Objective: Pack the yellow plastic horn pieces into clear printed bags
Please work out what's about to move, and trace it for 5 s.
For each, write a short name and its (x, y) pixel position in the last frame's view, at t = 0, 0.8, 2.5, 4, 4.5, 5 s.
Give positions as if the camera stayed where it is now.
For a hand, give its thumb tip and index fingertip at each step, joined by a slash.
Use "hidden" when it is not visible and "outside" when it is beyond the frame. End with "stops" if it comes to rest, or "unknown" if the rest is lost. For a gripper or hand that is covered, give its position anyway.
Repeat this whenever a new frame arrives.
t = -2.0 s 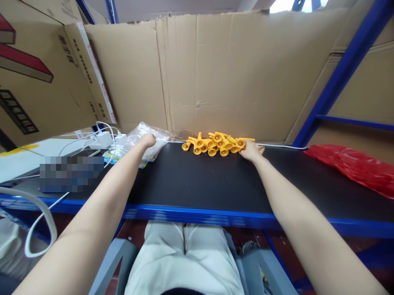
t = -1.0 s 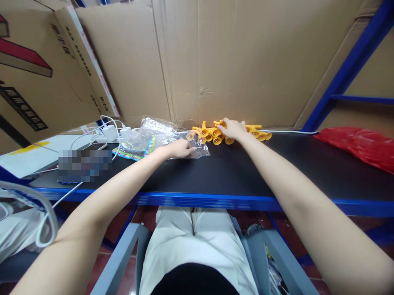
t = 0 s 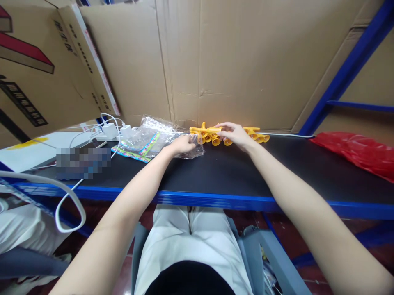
clear printed plastic bag: (175, 146) (174, 145) (201, 139) (197, 135) (190, 140) (187, 143)
yellow plastic horn: (208, 130) (201, 148) (187, 134) (186, 141) (178, 145) (176, 148)
left hand: (194, 147)/(191, 151) (199, 141)/(198, 146) (217, 143)/(218, 142) unknown
right hand: (217, 133)/(216, 128) (198, 153)/(195, 148) (203, 144)/(203, 144) (205, 143)/(202, 139) (223, 122)/(224, 114) (214, 128)/(211, 125)

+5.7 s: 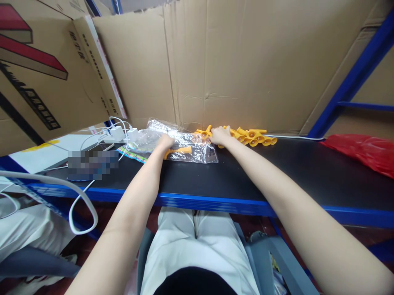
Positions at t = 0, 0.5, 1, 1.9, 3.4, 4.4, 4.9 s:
clear printed plastic bag: (188, 147) (189, 147) (192, 150) (194, 151) (191, 151) (192, 151) (192, 156)
yellow plastic horn: (215, 132) (218, 126) (220, 126) (229, 150) (231, 145) (224, 143) (207, 152)
left hand: (175, 141)/(173, 138) (173, 142)/(171, 138) (175, 142)/(174, 143) (197, 145)/(191, 141) (213, 160)/(212, 164) (212, 147)/(208, 151) (183, 141)/(180, 141)
right hand: (210, 138)/(212, 137) (216, 125)/(220, 124) (222, 123)/(225, 123) (233, 155)/(240, 155) (228, 136)/(233, 136) (220, 141)/(225, 141) (210, 156)/(212, 153)

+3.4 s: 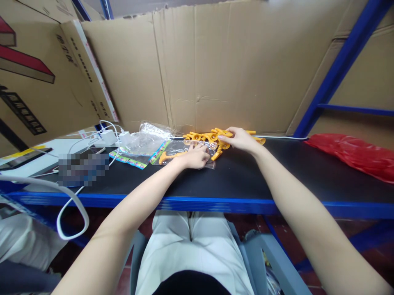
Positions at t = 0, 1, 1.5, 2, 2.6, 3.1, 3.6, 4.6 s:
yellow plastic horn: (171, 157) (169, 157) (176, 158) (175, 163) (181, 158) (178, 159) stops
yellow plastic horn: (222, 146) (215, 144) (199, 154) (194, 153) (189, 150) stops
left hand: (206, 162)/(204, 165) (204, 149)/(200, 153) (176, 143)/(173, 144) (176, 150)/(172, 153) (179, 149)/(178, 150) (179, 147)/(180, 149) stops
right hand: (219, 138)/(224, 138) (211, 143)/(216, 142) (202, 158)/(204, 155) (199, 157)/(197, 154) (196, 155)/(196, 148) (194, 157)/(195, 159) (195, 159)/(191, 157) (215, 142)/(210, 142)

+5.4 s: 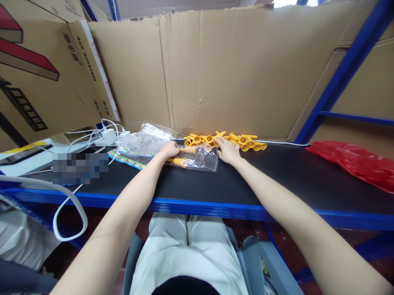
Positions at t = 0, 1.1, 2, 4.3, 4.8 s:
yellow plastic horn: (222, 138) (225, 142) (216, 155) (196, 154) (193, 153)
right hand: (218, 150)/(215, 140) (227, 132)/(224, 131) (213, 151)/(210, 151) (205, 157)/(209, 159) (204, 155)/(205, 153)

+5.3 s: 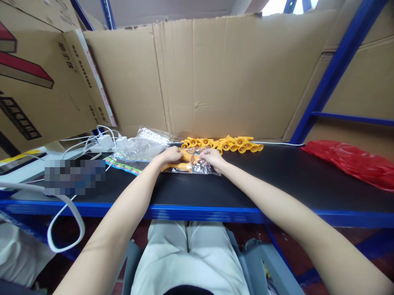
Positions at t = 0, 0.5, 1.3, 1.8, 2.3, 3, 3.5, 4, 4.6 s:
yellow plastic horn: hidden hidden (221, 150) (217, 153) (203, 156) (196, 161) (194, 160) stops
left hand: (181, 156)/(180, 160) (179, 159)/(178, 162) (188, 160)/(178, 162) (179, 151)/(175, 156) (179, 152)/(175, 157) (176, 148)/(174, 154) unknown
right hand: (199, 156)/(200, 157) (197, 159)/(195, 159) (224, 151)/(216, 148) (214, 159)/(216, 157) (201, 160)/(199, 161) (198, 161)/(194, 160) (201, 161)/(201, 159) (198, 156)/(200, 156) (197, 161)/(197, 159)

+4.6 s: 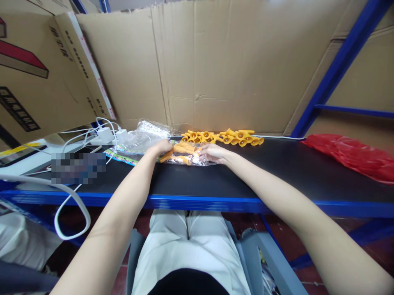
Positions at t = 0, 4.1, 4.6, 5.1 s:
yellow plastic horn: hidden (228, 151) (215, 150) (208, 152)
right hand: (197, 154)/(198, 152) (227, 156)/(225, 153) (209, 155)/(205, 151) unknown

